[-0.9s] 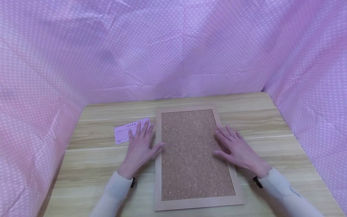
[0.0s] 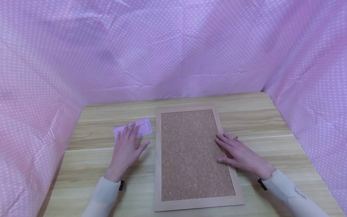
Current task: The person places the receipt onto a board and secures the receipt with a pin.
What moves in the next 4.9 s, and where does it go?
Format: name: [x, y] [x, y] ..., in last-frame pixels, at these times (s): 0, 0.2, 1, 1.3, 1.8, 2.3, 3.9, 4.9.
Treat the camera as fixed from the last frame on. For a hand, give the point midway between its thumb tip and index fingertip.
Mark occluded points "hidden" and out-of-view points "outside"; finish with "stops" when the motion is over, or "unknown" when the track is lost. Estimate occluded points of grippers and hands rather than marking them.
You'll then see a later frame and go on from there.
left hand: [140, 135] [135, 135] [115, 128] [112, 128] [111, 125] [109, 127] [109, 131] [107, 131]

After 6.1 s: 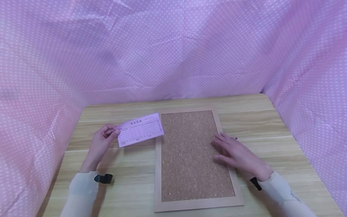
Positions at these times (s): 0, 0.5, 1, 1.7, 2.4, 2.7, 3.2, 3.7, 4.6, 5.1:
pink paper receipt: [140, 130] [145, 132] [152, 135] [159, 139] [164, 141] [165, 141] [170, 141] [175, 140] [182, 138] [186, 137]
left hand: [115, 131] [120, 133] [127, 134] [134, 137] [139, 138] [141, 139] [145, 140] [149, 139] [156, 134] [163, 136]
right hand: [214, 149] [204, 144] [193, 143] [185, 135] [184, 135] [185, 137] [189, 137] [196, 134] [203, 135] [206, 135]

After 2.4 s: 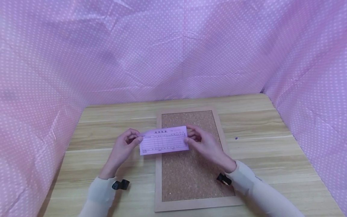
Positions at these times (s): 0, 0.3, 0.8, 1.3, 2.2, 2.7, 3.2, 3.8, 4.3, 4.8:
pink paper receipt: [164, 140] [166, 141] [171, 141] [176, 140] [183, 138] [186, 137] [189, 136] [190, 137] [190, 139] [191, 141]
left hand: [139, 138] [141, 139] [145, 140] [150, 138] [156, 134] [163, 136] [167, 136] [170, 137] [171, 140] [172, 142]
right hand: [184, 135] [185, 137] [189, 137] [196, 133] [203, 135] [206, 134] [209, 133] [208, 136] [208, 138] [208, 139]

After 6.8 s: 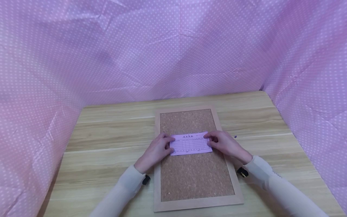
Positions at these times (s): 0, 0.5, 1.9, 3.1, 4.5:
right hand: [206, 141] [206, 141] [209, 139] [234, 134] [236, 137]

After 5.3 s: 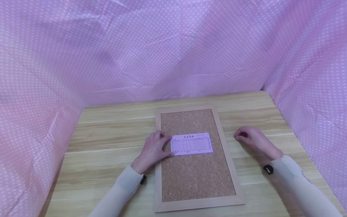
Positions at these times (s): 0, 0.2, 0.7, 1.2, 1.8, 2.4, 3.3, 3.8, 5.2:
small blue push pin: [235, 137] [234, 137] [231, 136] [225, 135] [219, 134] [210, 133] [199, 132] [196, 132] [190, 134]
right hand: [237, 138] [235, 139] [232, 138] [227, 137] [220, 135] [212, 134] [199, 132] [196, 132] [190, 134]

